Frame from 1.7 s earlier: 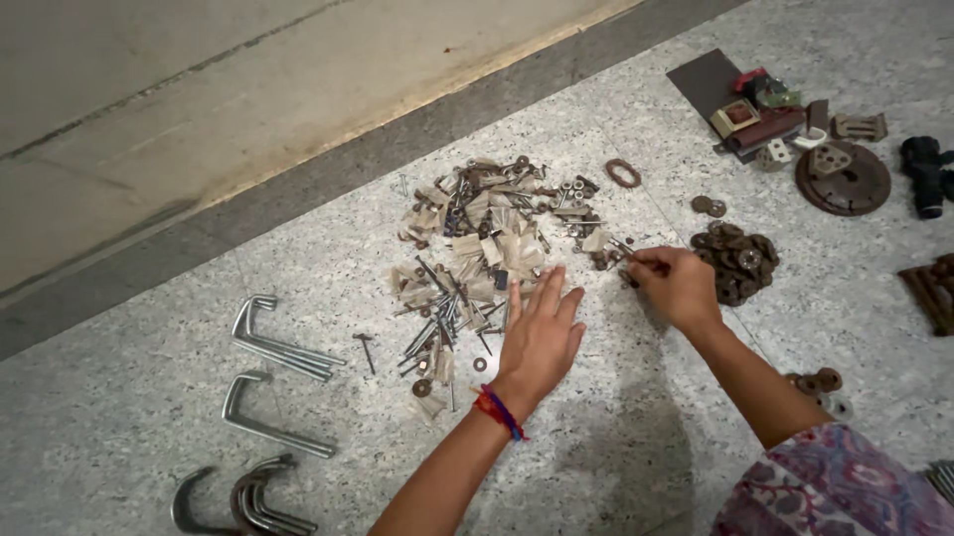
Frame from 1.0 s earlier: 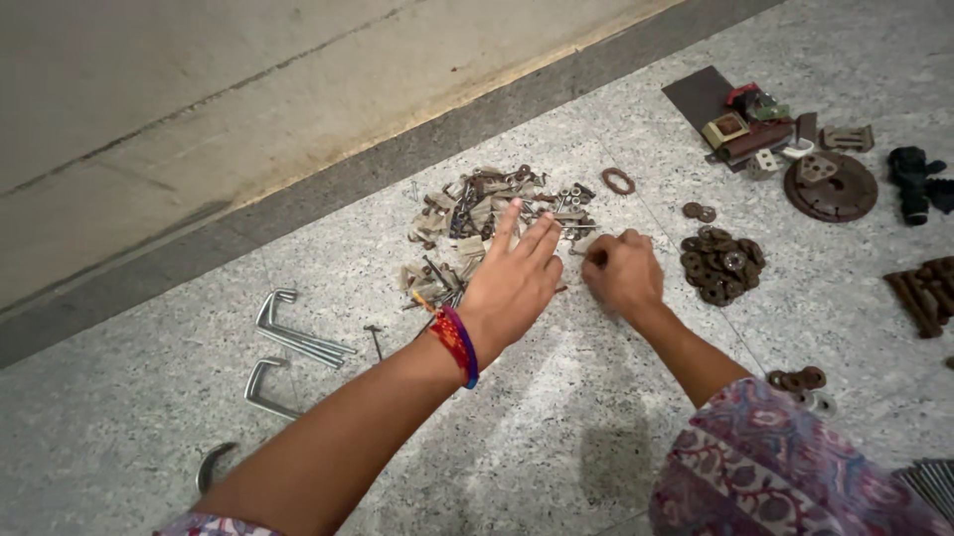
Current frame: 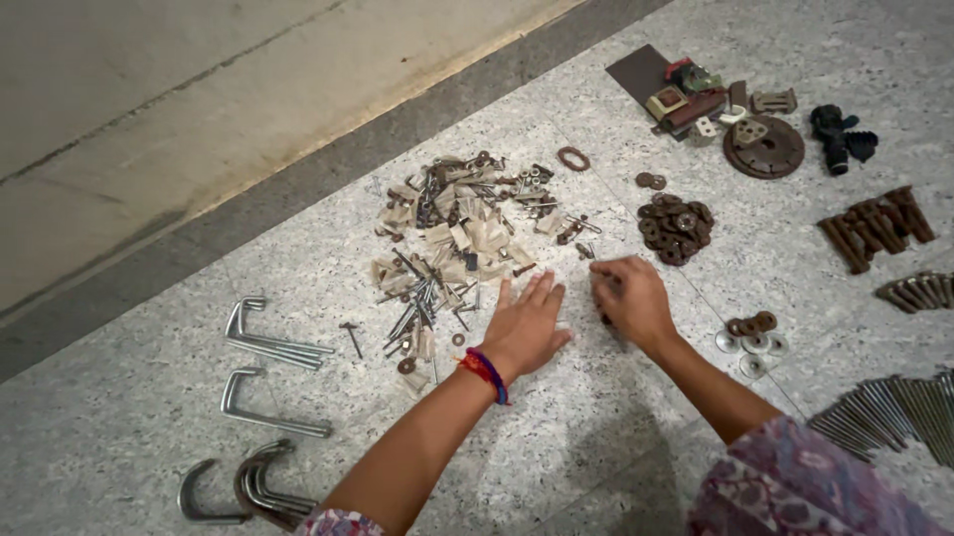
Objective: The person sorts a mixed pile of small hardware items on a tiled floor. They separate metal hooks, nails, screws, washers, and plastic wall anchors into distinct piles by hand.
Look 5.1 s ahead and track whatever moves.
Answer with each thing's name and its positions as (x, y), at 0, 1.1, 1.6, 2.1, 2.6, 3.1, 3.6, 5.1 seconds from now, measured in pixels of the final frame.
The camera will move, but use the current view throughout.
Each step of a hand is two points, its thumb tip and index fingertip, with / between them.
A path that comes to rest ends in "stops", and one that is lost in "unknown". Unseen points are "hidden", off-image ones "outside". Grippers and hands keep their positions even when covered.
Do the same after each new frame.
rusty hex nut: hidden (564, 235) (617, 295) (617, 314) stops
few dull metal nuts: hidden hidden hidden hidden hidden (528, 161) (535, 162) (607, 303)
left hand: (569, 334)/(558, 285) (546, 308)/(535, 274) (580, 319)/(577, 283) (591, 356)/(590, 314) (551, 290)/(541, 254) (529, 266)/(517, 233) (517, 268)/(508, 236) (571, 329)/(571, 289)
right hand: (597, 281)/(596, 268) (560, 246)/(567, 229) (624, 305)/(620, 288) (636, 317)/(626, 298) (571, 219)/(571, 211) (550, 179)/(525, 153) (536, 173)/(528, 157) (612, 304)/(602, 289)

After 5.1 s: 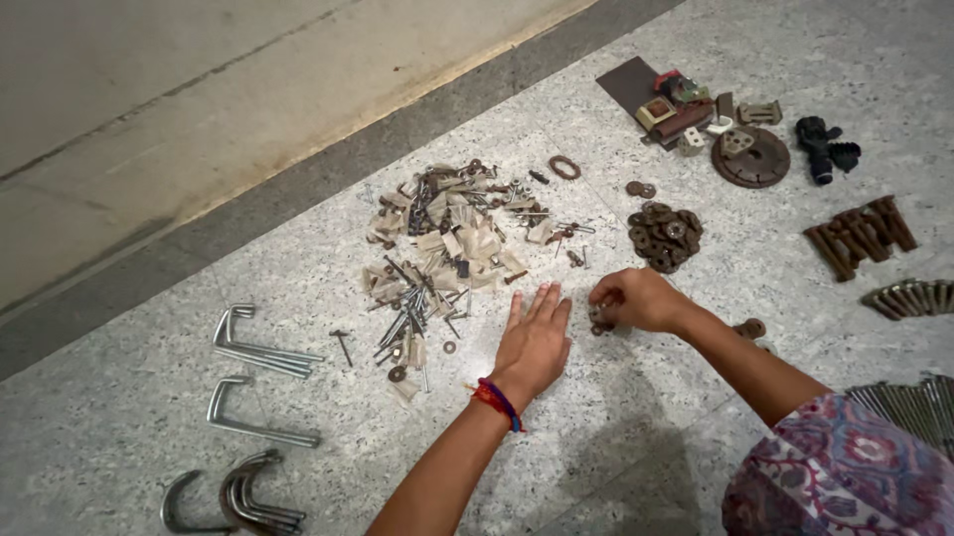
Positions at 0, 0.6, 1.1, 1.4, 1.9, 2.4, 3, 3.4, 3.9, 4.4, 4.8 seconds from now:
few silver hex nuts: hidden hidden hidden (532, 187) (521, 175) (511, 189) (548, 239) (591, 312) (601, 309) stops
left hand: (566, 339)/(565, 299) (558, 340)/(557, 298) (531, 287)/(517, 249) (522, 248)/(510, 217) (510, 241)/(497, 211) (503, 243)/(490, 212) (526, 274)/(519, 241) (571, 331)/(568, 290) (575, 358)/(574, 314) (579, 368)/(577, 314) (580, 369)/(581, 312)
right hand: (605, 314)/(596, 299) (609, 304)/(599, 294) (557, 219)/(555, 209) (530, 185)/(530, 177) (519, 177)/(515, 165) (504, 185)/(524, 183) (540, 246)/(547, 229) (590, 314)/(599, 300) (607, 308)/(602, 299) (599, 311)/(596, 295) (608, 304)/(600, 297)

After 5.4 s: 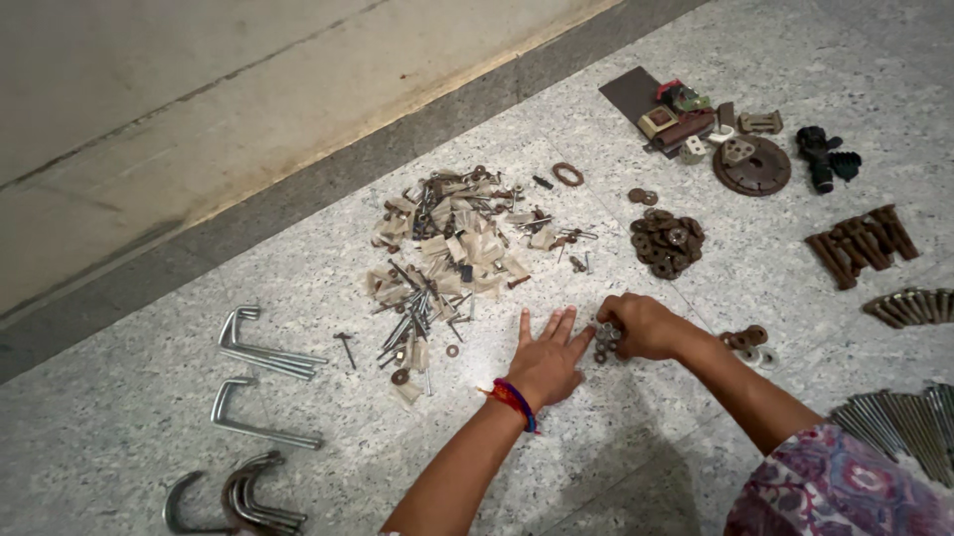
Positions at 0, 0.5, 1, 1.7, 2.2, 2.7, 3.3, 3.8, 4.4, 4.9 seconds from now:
silver hex nut: hidden hidden (496, 178) (523, 213) (600, 298) (619, 323) (616, 337) (614, 330) (608, 336) (608, 336)
left hand: (579, 377)/(589, 330) (529, 285)/(521, 250) (507, 256)/(495, 225) (511, 258)/(497, 222) (566, 323)/(561, 283) (570, 345)/(569, 305) (574, 353)/(573, 312) (572, 356)/(572, 316) (554, 333)/(552, 291) (498, 273)/(481, 237)
right hand: (620, 358)/(605, 320) (547, 241)/(547, 229) (515, 193)/(499, 174) (536, 204)/(523, 204) (602, 308)/(597, 296) (620, 322)/(619, 316) (627, 341)/(620, 327) (619, 331)/(605, 309) (593, 296)/(585, 281) (514, 218)/(508, 208)

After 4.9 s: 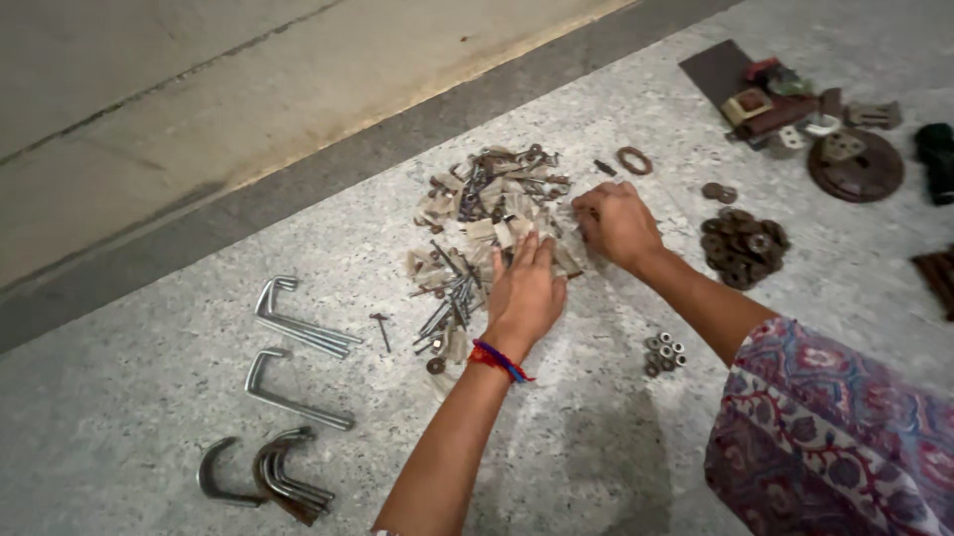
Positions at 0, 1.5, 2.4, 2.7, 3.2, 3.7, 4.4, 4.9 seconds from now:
small dark nut: hidden hidden (577, 211) (573, 216) (599, 274) (671, 335) (682, 341) (688, 345)
left hand: (561, 279)/(547, 238) (539, 278)/(523, 237) (534, 282)/(517, 241) (534, 283)/(519, 242) (569, 306)/(557, 265) (629, 359)/(625, 314) (626, 363)/(624, 321) (617, 364)/(615, 321)
right hand: (584, 220)/(577, 208) (575, 213)/(569, 206) (583, 221)/(576, 207) (576, 229)/(573, 213) (604, 288)/(600, 272) (680, 345)/(666, 329) (700, 341)/(680, 326) (695, 345)/(688, 324)

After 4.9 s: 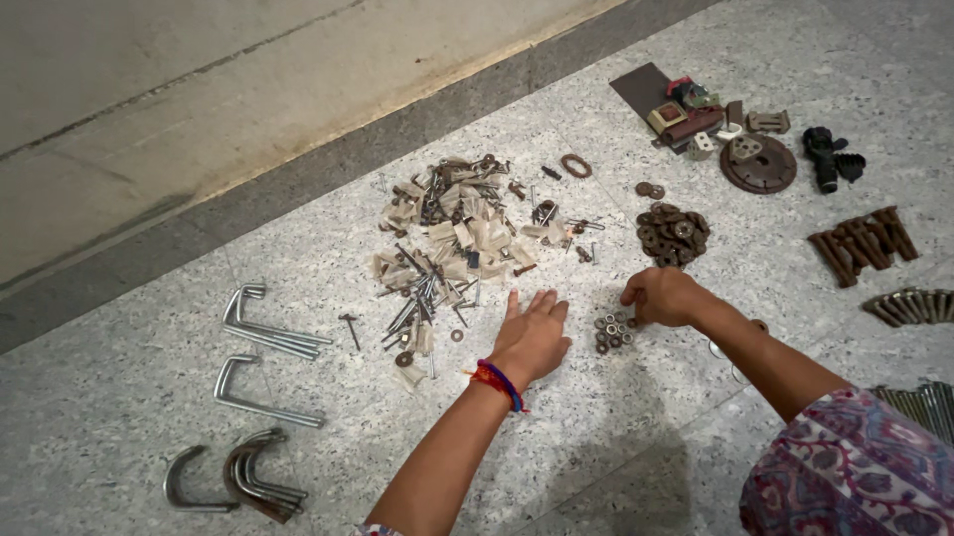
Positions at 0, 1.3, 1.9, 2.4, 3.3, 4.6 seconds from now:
small dark nut: (630, 322) hidden hidden hidden (611, 334) (611, 334)
small metal nut: hidden hidden (405, 199) (425, 217) (585, 319) hidden
left hand: (566, 343)/(563, 304) (430, 292)/(403, 257) (399, 262)/(370, 234) (422, 274)/(396, 236) (536, 325)/(532, 287) (370, 322)/(343, 295)
right hand: (637, 322)/(630, 303) (437, 244)/(426, 229) (402, 206)/(405, 193) (427, 228)/(421, 215) (583, 316)/(580, 313) (357, 292)/(349, 267)

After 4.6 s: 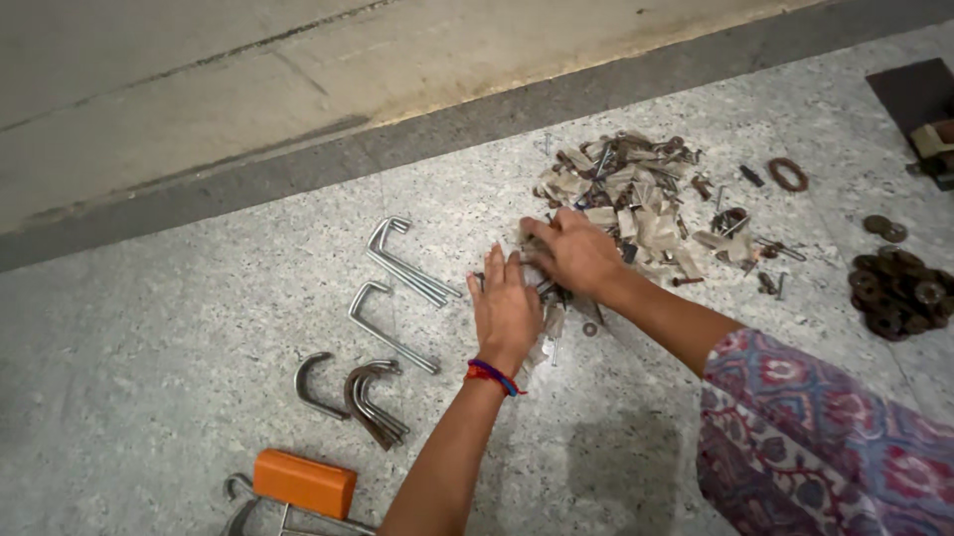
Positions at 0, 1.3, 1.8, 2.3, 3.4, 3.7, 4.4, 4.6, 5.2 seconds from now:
small rusty nut: hidden (588, 236) (723, 311) (780, 357) hidden hidden hidden hidden (789, 375)
small dark hex nut: hidden hidden hidden hidden hidden (561, 236) (643, 271) (688, 299) (808, 363)
left hand: (531, 290)/(512, 254) (554, 292)/(540, 249) (675, 318)/(678, 277) (735, 364)/(748, 331) (569, 308)/(551, 262) (556, 304)/(536, 257) (609, 313)/(592, 267) (656, 329)/(647, 282) (742, 379)/(747, 336)
right hand: (533, 256)/(529, 227) (587, 261)/(590, 237) (724, 331)/(722, 308) (788, 355)/(779, 350) (581, 253)/(574, 227) (570, 240)/(559, 233) (640, 288)/(637, 266) (694, 317)/(687, 296) (824, 374)/(812, 357)

